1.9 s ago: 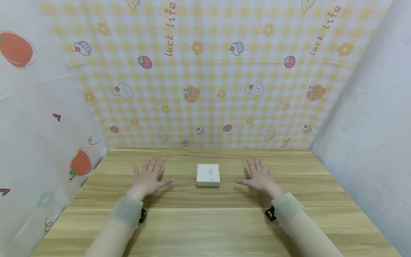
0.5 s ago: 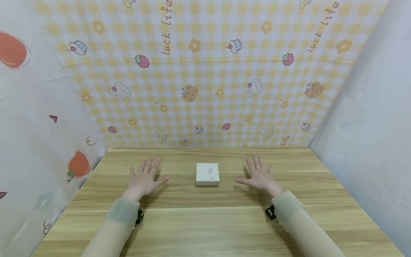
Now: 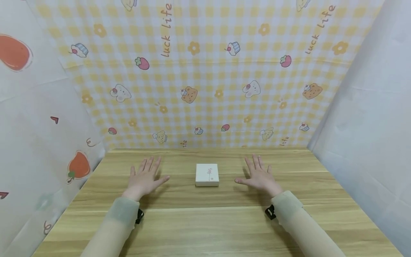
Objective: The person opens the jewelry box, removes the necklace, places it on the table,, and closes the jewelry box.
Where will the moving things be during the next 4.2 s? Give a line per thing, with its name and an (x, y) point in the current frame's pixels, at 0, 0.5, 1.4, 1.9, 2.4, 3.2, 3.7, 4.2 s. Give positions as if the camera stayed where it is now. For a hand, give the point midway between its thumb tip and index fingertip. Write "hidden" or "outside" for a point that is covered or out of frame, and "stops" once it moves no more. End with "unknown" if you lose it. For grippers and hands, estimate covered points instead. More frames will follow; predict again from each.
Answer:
left hand: (161, 168) (160, 169) (165, 171) (170, 171) (175, 173) (180, 174) (182, 175) (188, 177)

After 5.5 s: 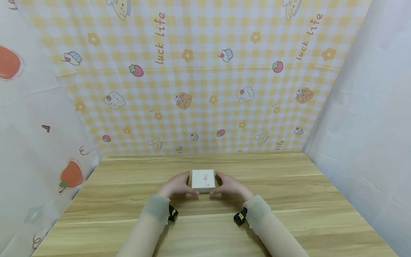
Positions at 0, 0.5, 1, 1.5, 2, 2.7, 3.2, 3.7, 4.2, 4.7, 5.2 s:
white jewelry box lid with pink flower print: (203, 179) (203, 179) (203, 179) (203, 179) (203, 179) (203, 179) (204, 178) (203, 175) (204, 172) (204, 170) (205, 166)
white jewelry box base with black insert: (203, 190) (203, 189) (203, 190) (203, 190) (203, 190) (203, 189) (204, 189) (204, 186) (204, 183) (204, 181) (205, 178)
left hand: (194, 184) (195, 188) (194, 189) (195, 189) (194, 189) (194, 187) (194, 186) (195, 181) (194, 179) (194, 177) (195, 173)
right hand: (211, 183) (210, 183) (210, 184) (209, 184) (209, 184) (207, 185) (207, 184) (208, 179) (209, 174) (211, 172) (213, 167)

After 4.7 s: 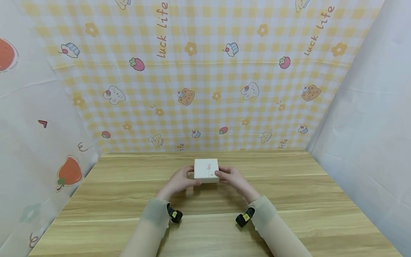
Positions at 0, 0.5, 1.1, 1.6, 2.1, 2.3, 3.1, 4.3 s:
left hand: (196, 176) (197, 172) (196, 169) (195, 167) (195, 167) (195, 167) (197, 167) (199, 167)
right hand: (213, 170) (215, 166) (216, 163) (216, 163) (215, 163) (215, 163) (216, 163) (214, 158)

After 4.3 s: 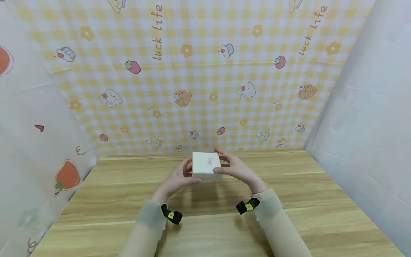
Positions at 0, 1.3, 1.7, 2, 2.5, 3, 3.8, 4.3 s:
right hand: (212, 159) (210, 164) stops

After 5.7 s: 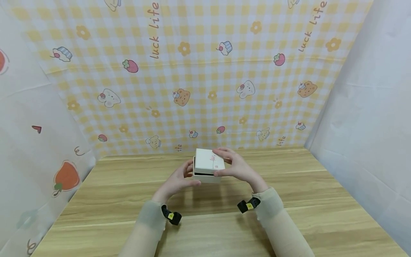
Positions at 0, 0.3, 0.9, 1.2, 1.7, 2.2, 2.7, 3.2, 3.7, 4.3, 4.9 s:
white jewelry box lid with pink flower print: (209, 161) (210, 160) (218, 158) (223, 157) (234, 161) (238, 169) (240, 175) (242, 182) (244, 185) stops
white jewelry box base with black insert: (206, 177) (203, 174) (200, 166) (199, 165) (198, 164) (199, 165) stops
left hand: (197, 171) (194, 170) (189, 168) stops
right hand: (211, 162) (212, 162) (220, 159) (225, 159) (236, 163) (240, 169) (242, 174) (243, 180) (245, 183) (247, 184) (249, 186)

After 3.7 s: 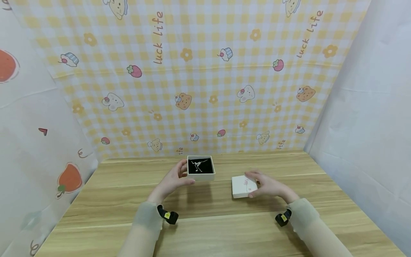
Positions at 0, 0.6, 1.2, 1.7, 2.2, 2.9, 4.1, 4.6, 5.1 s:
white jewelry box base with black insert: (201, 168) (201, 168) (202, 169) (202, 171) (203, 173) (203, 179) (203, 184) stops
left hand: (189, 169) (190, 170) (191, 172) (192, 173) (192, 175) (194, 180) (194, 185) stops
right hand: (246, 185) (248, 186) (249, 188) (249, 189) (249, 189) (246, 182) (233, 182) stops

